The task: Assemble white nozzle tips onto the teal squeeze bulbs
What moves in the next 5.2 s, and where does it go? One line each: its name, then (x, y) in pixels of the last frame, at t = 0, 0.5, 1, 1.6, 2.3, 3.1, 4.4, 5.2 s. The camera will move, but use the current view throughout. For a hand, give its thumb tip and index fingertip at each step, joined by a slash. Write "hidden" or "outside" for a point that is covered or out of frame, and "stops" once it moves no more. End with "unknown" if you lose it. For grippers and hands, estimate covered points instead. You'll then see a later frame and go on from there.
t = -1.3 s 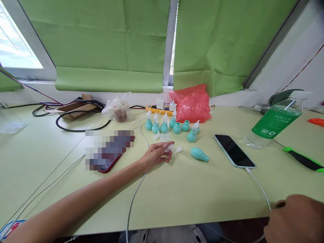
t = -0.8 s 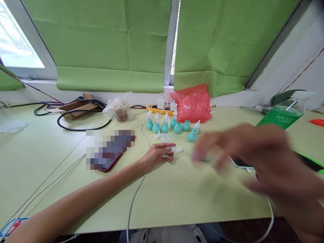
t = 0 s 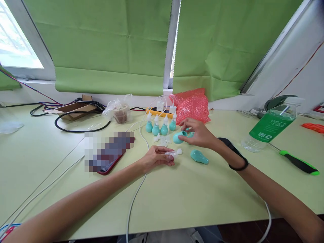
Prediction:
teal squeeze bulb: (179, 138) (186, 157) (186, 161) (185, 163) (185, 165) (162, 155) hidden (180, 148)
translucent nozzle base: (170, 154) (171, 148) (176, 153) (177, 159) (175, 164) (167, 142) (175, 163) (190, 138)
white nozzle tip: (179, 151) (179, 151) (179, 151) (179, 151) (179, 151) (179, 151) (180, 161) (194, 134)
left hand: (173, 159)/(175, 154) (171, 147)/(175, 142) (179, 156)/(180, 151) (176, 162)/(174, 158) (179, 169)/(174, 169) (170, 140)/(174, 145) (177, 168)/(171, 166) (173, 153)/(174, 142)
right hand: (180, 137)/(183, 133) (177, 157)/(176, 156) (178, 161)/(178, 160) (181, 163)/(179, 161) (179, 169)/(179, 168) (181, 151)/(179, 141) (184, 165)/(186, 163) (193, 132)/(197, 136)

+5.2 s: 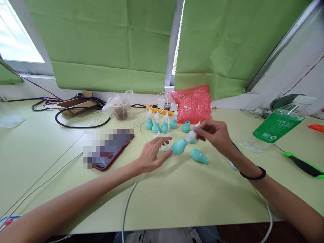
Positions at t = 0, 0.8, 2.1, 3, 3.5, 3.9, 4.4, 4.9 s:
teal squeeze bulb: (179, 146) (180, 130) stops
translucent nozzle base: (190, 137) (182, 124) stops
white nozzle tip: (194, 133) hidden (185, 119) stops
translucent nozzle base: hidden hidden (169, 148) (168, 184) (169, 155) (170, 153) stops
left hand: (172, 152)/(173, 140) (154, 142)/(157, 139) (161, 150)/(161, 151) (165, 149)/(164, 148) (167, 152)/(168, 150) (167, 152)/(169, 150) (169, 153)/(173, 153) (170, 151)/(172, 148)
right hand: (193, 130)/(197, 135) (178, 126)/(176, 123) (174, 148)/(169, 138) (173, 186)/(169, 181) (171, 159)/(169, 156) (171, 157)/(171, 152) (171, 156)/(173, 152) (172, 157)/(172, 155)

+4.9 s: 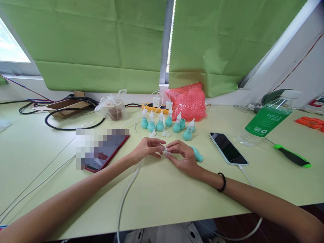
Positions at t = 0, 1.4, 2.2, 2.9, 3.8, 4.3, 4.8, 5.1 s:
translucent nozzle base: (166, 151) (163, 154) (164, 156) (165, 153) (166, 149) (160, 143) (152, 138) (151, 137)
left hand: (165, 149)/(167, 146) (162, 162)/(168, 150) (165, 153)/(166, 156) (165, 148)/(165, 155) (167, 151)/(166, 146) (160, 144)/(162, 141) (155, 140)/(153, 135) (155, 140)/(152, 137)
right hand: (168, 155)/(167, 153) (168, 158)/(168, 161) (166, 159)/(166, 156) (167, 158)/(166, 150) (167, 154)/(162, 146) (166, 134)/(163, 130) (161, 135)/(158, 127) (157, 140)/(157, 137)

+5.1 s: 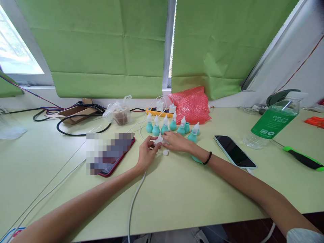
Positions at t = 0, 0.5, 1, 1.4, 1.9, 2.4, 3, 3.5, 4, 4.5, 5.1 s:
teal squeeze bulb: (187, 128) (187, 128) (187, 128) (187, 128) (194, 130) (190, 144) (188, 154) (190, 156) (189, 157) (188, 161) (187, 160)
translucent nozzle base: (157, 141) (156, 139) (158, 142) (158, 141) (161, 142) (168, 144) (176, 152) (176, 154) (176, 155) (175, 159) (173, 156)
left hand: (161, 143)/(158, 141) (158, 140)/(154, 140) (159, 145)/(157, 140) (160, 143)/(158, 140) (164, 145)/(161, 141) (169, 147)/(168, 141) (178, 154)/(179, 153) (178, 155)/(178, 156) (179, 158)/(181, 158) (159, 129)/(161, 124) (150, 140)/(154, 138)
right hand: (163, 143)/(163, 141) (161, 145)/(158, 143) (170, 143)/(164, 140) (205, 115)/(201, 108) (194, 133)/(197, 129) (186, 147)/(184, 140) (182, 156)/(183, 152) (184, 157)/(184, 153) (182, 161)/(181, 158) (176, 167)/(180, 163) (177, 164)/(180, 164)

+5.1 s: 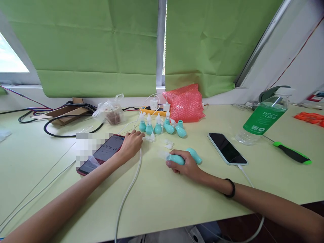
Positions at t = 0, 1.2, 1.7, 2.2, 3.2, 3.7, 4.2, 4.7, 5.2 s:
teal squeeze bulb: (176, 160) (179, 158) (179, 158) (181, 158) (200, 124) (189, 130) stops
translucent nozzle base: (164, 156) (166, 151) (166, 151) (167, 152) (199, 112) (192, 123) stops
white nozzle tip: hidden (160, 148) (160, 149) (162, 150) (198, 106) (194, 118) stops
left hand: (142, 140)/(146, 137) (161, 149)/(163, 146) (163, 150)/(165, 147) (163, 152)/(166, 149) (155, 146)/(157, 134) (154, 153)/(160, 145) (162, 158)/(160, 154) (155, 154)/(161, 148) (159, 153)/(159, 147)
right hand: (167, 164)/(171, 164) (171, 159)/(171, 152) (172, 159)/(172, 150) (171, 160)/(171, 153) (202, 116)/(201, 116) (192, 128)/(195, 121) (166, 138)/(160, 131) (164, 142)/(160, 143) (178, 153)/(171, 146)

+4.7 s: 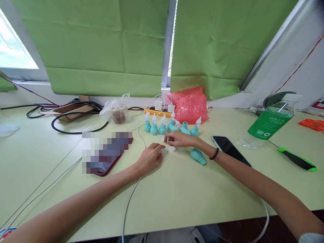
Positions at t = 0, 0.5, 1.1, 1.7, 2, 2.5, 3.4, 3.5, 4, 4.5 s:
translucent nozzle base: (163, 152) (162, 150) (164, 151) (170, 152) (171, 153) (170, 155) stops
left hand: (160, 154)/(166, 148) (164, 153)/(164, 147) (168, 154)/(168, 149) (176, 157)/(175, 147) (175, 156)/(174, 149) (174, 155)/(175, 151) (172, 154)/(175, 153) (172, 153)/(175, 153) (172, 154)/(175, 154) (171, 154)/(175, 157)
right hand: (169, 143)/(165, 143) (183, 154)/(176, 146) (179, 151)/(175, 143) (178, 155)/(176, 152) (175, 155)/(175, 153) (176, 157)/(173, 156) (176, 158)/(173, 156) (176, 158)/(173, 157) (176, 159)/(172, 153) (175, 159)/(171, 156)

